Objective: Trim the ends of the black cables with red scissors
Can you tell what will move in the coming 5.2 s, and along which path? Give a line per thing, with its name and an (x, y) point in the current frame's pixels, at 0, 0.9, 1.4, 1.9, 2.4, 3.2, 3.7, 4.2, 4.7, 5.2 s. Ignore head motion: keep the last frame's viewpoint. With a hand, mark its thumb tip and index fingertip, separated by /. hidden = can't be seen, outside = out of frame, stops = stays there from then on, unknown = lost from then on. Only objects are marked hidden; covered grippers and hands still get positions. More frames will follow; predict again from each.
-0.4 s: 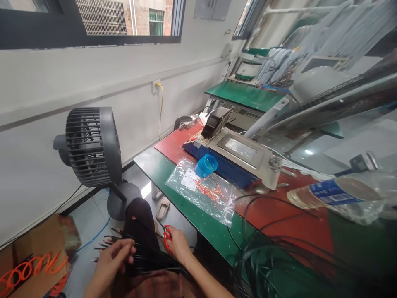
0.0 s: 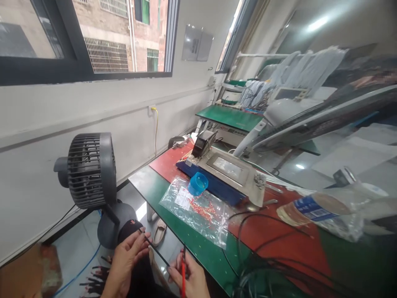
red-handled scissors: (184, 270) (228, 253) (221, 244) (221, 241) (223, 236) (219, 230) (220, 228) (221, 226) (219, 245) (223, 245)
black cable: (159, 253) (187, 251) (188, 248) (185, 246) (187, 243) (188, 234) (187, 239) (205, 237) (198, 247) (196, 253)
left hand: (144, 232)/(145, 229) (199, 214)/(198, 214) (204, 214)/(203, 218) (207, 216)/(203, 223) (209, 214)/(204, 221) (207, 209)/(203, 217) (210, 210)/(205, 217) (209, 227)/(208, 228) (205, 228)/(203, 226) (209, 231)/(205, 229)
right hand: (168, 265)/(177, 269) (214, 249)/(224, 260) (207, 238)/(225, 253) (208, 235)/(227, 249) (210, 233)/(226, 246) (209, 230)/(218, 236) (210, 227)/(227, 241) (211, 216)/(208, 233) (207, 238)/(216, 239) (227, 238)/(226, 242)

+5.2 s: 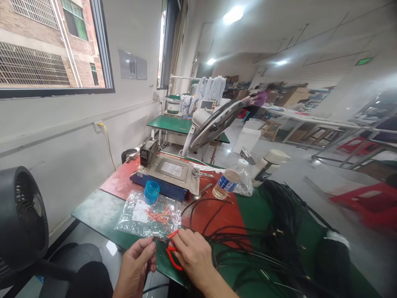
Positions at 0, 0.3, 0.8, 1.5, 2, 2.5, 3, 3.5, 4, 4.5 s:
red-handled scissors: (172, 248) (176, 242) (166, 241) stops
black cable: (148, 273) (147, 273) (149, 273) (152, 270) (154, 267) (155, 268) (155, 268) (154, 269) stops
left hand: (156, 242)/(156, 241) (155, 240)/(155, 238) (157, 244)/(158, 244) (158, 246)/(162, 248) (158, 244)/(163, 248) (156, 242)/(158, 242) (157, 245)/(160, 244) (154, 244)/(157, 241) (154, 244)/(156, 240) (156, 242)/(159, 238)
right hand: (173, 240)/(175, 244) (164, 241)/(173, 250) (154, 248)/(162, 249) (162, 235)/(164, 247) (160, 232)/(163, 248) (160, 239)/(160, 249) (162, 238)/(162, 251) (160, 235)/(161, 249) (156, 236)/(159, 247) (160, 234)/(160, 245)

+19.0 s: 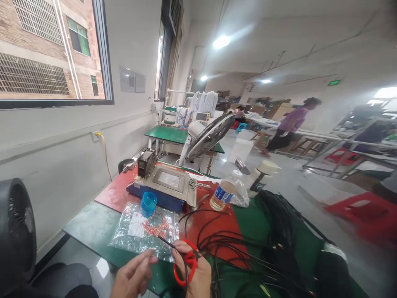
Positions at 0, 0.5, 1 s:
red-handled scissors: (181, 256) (180, 285) (177, 275)
black cable: (186, 275) (150, 289) (156, 297)
left hand: (146, 257)/(150, 252) (145, 259)/(146, 252) (153, 276)/(157, 262)
right hand: (172, 252)/(174, 251) (166, 274)/(165, 274) (165, 269)/(161, 276)

